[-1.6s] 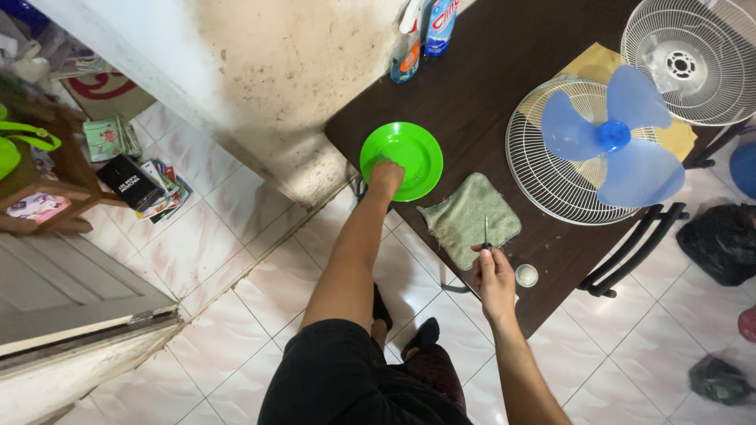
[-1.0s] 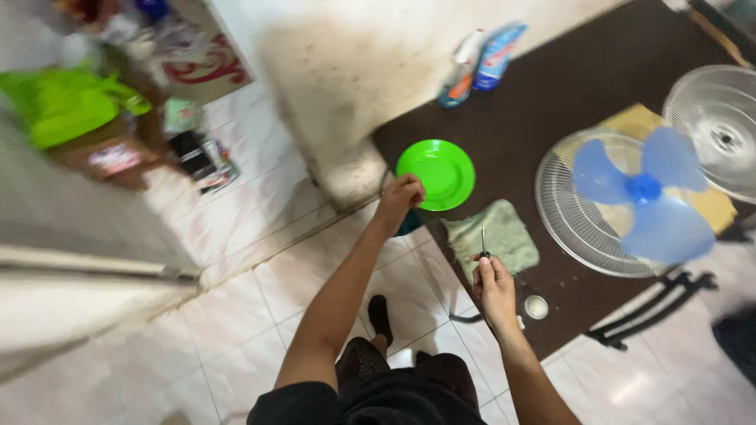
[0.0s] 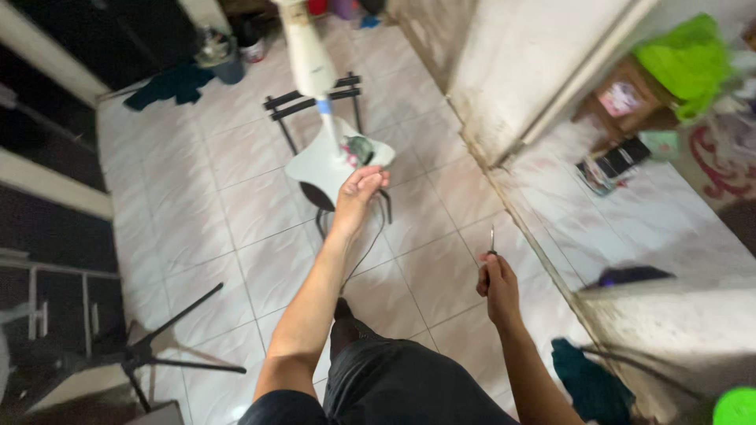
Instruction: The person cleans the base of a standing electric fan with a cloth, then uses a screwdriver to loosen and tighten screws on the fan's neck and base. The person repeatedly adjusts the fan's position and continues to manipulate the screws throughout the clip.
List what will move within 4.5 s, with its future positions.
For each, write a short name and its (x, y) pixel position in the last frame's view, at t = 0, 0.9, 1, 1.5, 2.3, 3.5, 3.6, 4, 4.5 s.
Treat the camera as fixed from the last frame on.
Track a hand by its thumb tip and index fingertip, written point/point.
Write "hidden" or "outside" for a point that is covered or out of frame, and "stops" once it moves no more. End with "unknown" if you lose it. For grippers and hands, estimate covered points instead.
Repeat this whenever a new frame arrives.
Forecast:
black-handled screwdriver: (493, 250) (393, 130) (400, 112) (425, 83) (413, 95) (320, 59) (324, 57) (320, 61) (329, 67)
cream standing fan body: (317, 80) (317, 80) (317, 80) (317, 80) (317, 80) (296, 58) (299, 58) (303, 54) (307, 50)
left hand: (378, 179)/(379, 170) (332, 108)/(333, 105) (330, 94)/(326, 96) (324, 67)/(321, 68) (319, 49)/(309, 61) (295, 52)/(257, 23) stops
right hand: (493, 256)/(479, 259) (395, 136)/(390, 144) (403, 117)/(398, 125) (430, 86)/(426, 96) (418, 97)/(414, 107) (324, 65)/(329, 55) (325, 66)/(331, 61) (323, 71)/(329, 60) (335, 59)/(333, 70)

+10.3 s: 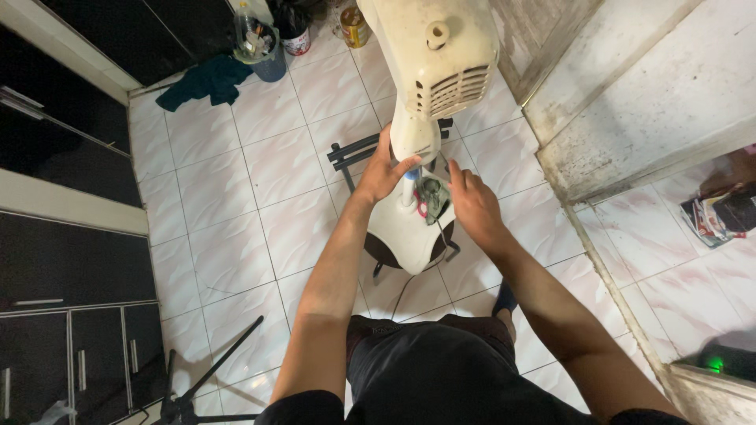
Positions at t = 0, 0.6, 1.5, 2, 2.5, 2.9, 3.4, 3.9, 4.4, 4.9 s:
right hand: (453, 179)/(453, 175) (451, 174)/(450, 171) (446, 159)/(443, 158) (439, 148)/(435, 148) (434, 138)/(429, 140) (439, 156)/(434, 159) (449, 170)/(443, 174) (453, 169)/(446, 175) (454, 172)/(446, 180) (448, 172)/(440, 181)

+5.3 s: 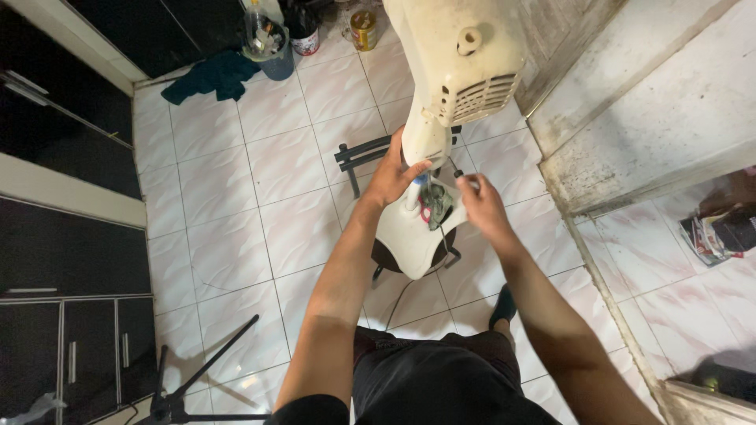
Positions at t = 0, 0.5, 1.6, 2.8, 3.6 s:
black-handled screwdriver: (457, 172) (462, 184) (454, 176) (459, 178) (465, 193)
left hand: (431, 164)/(410, 123) (434, 168)/(411, 127) (427, 167)/(405, 127) (431, 167)/(406, 127) (451, 187)/(469, 181)
right hand: (456, 176)/(447, 185) (454, 173)/(445, 184) (461, 175)/(451, 188) (464, 174)/(454, 189) (475, 194)/(478, 199)

